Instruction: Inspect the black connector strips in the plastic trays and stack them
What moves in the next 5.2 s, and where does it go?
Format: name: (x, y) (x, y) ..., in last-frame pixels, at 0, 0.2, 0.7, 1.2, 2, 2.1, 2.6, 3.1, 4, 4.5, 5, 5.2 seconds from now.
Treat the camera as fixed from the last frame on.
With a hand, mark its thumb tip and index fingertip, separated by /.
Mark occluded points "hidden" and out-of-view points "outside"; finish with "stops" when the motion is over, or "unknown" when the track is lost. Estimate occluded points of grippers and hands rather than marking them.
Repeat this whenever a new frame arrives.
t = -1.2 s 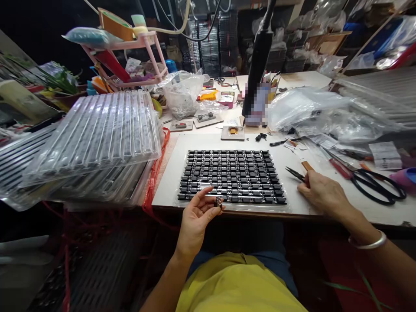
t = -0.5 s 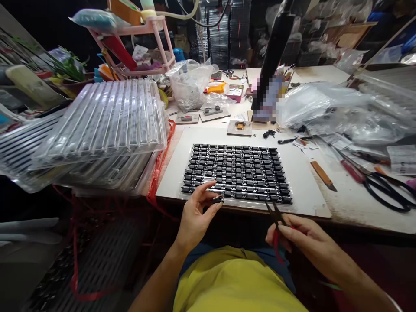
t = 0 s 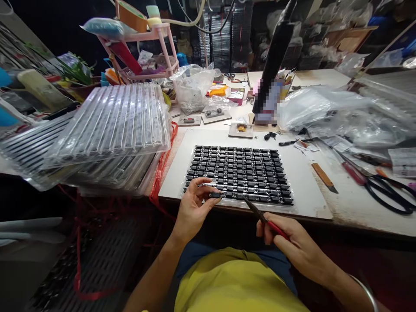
red-handled pliers: (265, 221) (254, 225) (249, 227) (248, 225) (248, 227) (247, 228) (242, 258) (241, 230) (237, 223) (254, 218) (236, 224) (238, 220)
small black connector piece: (215, 195) (219, 199) (224, 205) (222, 206) (212, 201) (212, 201) (210, 189) (209, 188) (213, 189) (213, 189) (218, 191) (219, 191)
left hand: (221, 197)/(211, 183) (222, 202)/(215, 183) (226, 207)/(221, 186) (224, 209)/(220, 188) (212, 195)/(209, 184) (212, 194)/(208, 183) (210, 191)/(205, 182) (207, 189)/(208, 183) (211, 191)/(212, 183) (210, 190)/(212, 183) (216, 193)/(217, 185) (216, 193)/(217, 185)
right hand: (272, 237)/(271, 244) (265, 239)/(254, 241) (262, 242)/(256, 250) (259, 239)/(258, 245) (259, 240)/(260, 249) (259, 242)/(260, 252) (254, 265)/(255, 275) (251, 251)/(244, 259) (248, 242)/(250, 239) (261, 238)/(267, 239) (248, 245)/(243, 244) (248, 239)/(248, 235)

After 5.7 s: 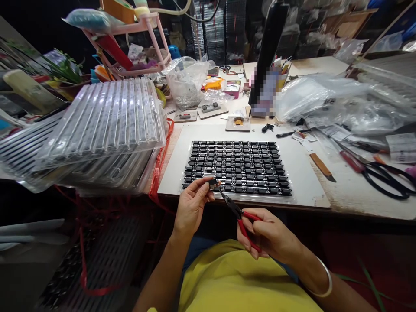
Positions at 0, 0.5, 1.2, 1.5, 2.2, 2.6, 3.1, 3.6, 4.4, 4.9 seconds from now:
red-handled pliers: (239, 215) (251, 215) (239, 215) (237, 215) (237, 215) (238, 215) (243, 213) (247, 210) (316, 229) (334, 241)
small black connector piece: (214, 184) (214, 186) (213, 185) (212, 185) (212, 184) (214, 185) (216, 191) (219, 198) (217, 188) (228, 192)
left hand: (210, 184)/(213, 178) (210, 183)/(213, 180) (208, 183)/(213, 183) (208, 182)/(213, 183) (208, 181)/(212, 182) (209, 182)/(215, 183) (212, 187)/(216, 185) (218, 192)/(222, 187) (217, 186)/(214, 177) (228, 190)/(225, 179)
right hand: (247, 231)/(250, 231) (258, 234)/(262, 235) (248, 231)/(241, 236) (247, 231)/(239, 236) (247, 231)/(242, 235) (246, 229)/(243, 234) (251, 230)/(252, 231) (255, 226)/(257, 228) (318, 246)/(323, 250) (336, 258)/(336, 264)

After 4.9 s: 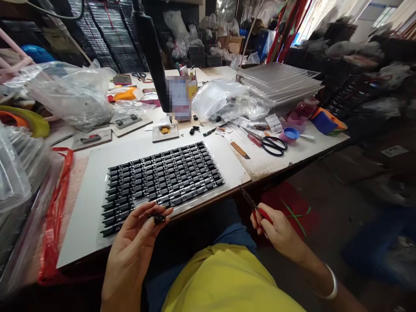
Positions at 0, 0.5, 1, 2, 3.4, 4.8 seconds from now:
red-handled pliers: (256, 209) (271, 219) (233, 149) stops
small black connector piece: (158, 218) (168, 213) (143, 226) (163, 225) (174, 230) hidden
red-handled screwdriver: (252, 138) (252, 138) (251, 138) (204, 206) (204, 220) (244, 155)
left hand: (154, 217)/(152, 204) (166, 214)/(167, 205) (140, 227)/(134, 225) (162, 223)/(166, 216) (172, 232)/(179, 227) (127, 221)/(114, 203)
right hand: (261, 220)/(260, 226) (279, 226)/(278, 233) (236, 146)/(240, 147) (199, 207)/(198, 212) (194, 222)/(195, 229) (230, 153)/(231, 149)

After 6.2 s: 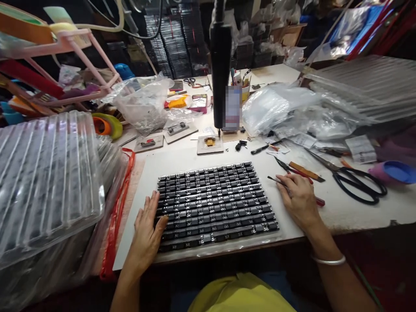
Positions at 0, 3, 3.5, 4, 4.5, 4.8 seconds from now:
red-handled screwdriver: (296, 190) (305, 194) (299, 188) (320, 161) (315, 156) (316, 157)
right hand: (279, 184)/(275, 177) (286, 214)/(282, 206) (301, 188)/(301, 185) (307, 173)/(309, 173) (309, 166)/(305, 157) (304, 173)/(306, 171)

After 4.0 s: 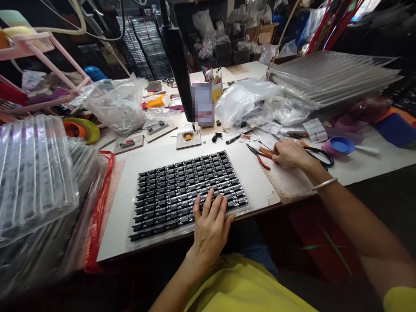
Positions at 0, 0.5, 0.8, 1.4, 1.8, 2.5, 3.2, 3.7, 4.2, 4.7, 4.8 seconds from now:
flat knife with orange-brown handle: (268, 152) (268, 152) (271, 153) (255, 154) (239, 169) (233, 174) (227, 177) (235, 170) (245, 160) (255, 172) (254, 173)
left hand: (230, 214)/(230, 198) (233, 216)/(232, 199) (233, 216)/(233, 200) (232, 216)/(232, 200) (232, 215)/(232, 199) (232, 216)/(232, 200) (231, 216)/(233, 200) (232, 215)/(234, 199) (234, 216)/(234, 199) (237, 213)/(228, 186) (221, 209)/(214, 184)
right hand: (272, 156)/(275, 156) (273, 150)/(270, 142) (270, 156)/(272, 154) (257, 157)/(256, 156) (235, 173)/(227, 163) (230, 182)/(227, 159) (228, 185)/(216, 164) (227, 175)/(229, 159) (238, 167)/(240, 150) (251, 170)/(248, 161) (249, 172)/(246, 163)

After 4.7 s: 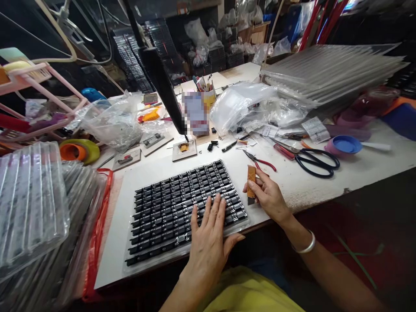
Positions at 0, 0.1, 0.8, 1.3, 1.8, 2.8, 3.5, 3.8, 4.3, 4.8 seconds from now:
flat knife with orange-brown handle: (251, 184) (250, 186) (245, 193) (249, 191) (252, 191) (253, 188) (252, 191) (254, 189) (263, 191) (259, 198)
left hand: (236, 230)/(225, 200) (219, 226)/(209, 200) (144, 252)/(126, 231) (156, 257)/(130, 233) (150, 265)/(121, 243) (149, 264)/(117, 245) (174, 254)/(158, 225) (185, 270)/(178, 241) (151, 259)/(124, 234) (153, 259)/(131, 231)
right hand: (248, 181)/(245, 170) (246, 183)/(243, 173) (239, 188)/(239, 178) (244, 189)/(251, 169) (244, 190)/(256, 169) (243, 195)/(263, 166) (244, 192)/(261, 172) (247, 191)/(262, 169) (255, 192)/(268, 171) (254, 197)/(262, 178)

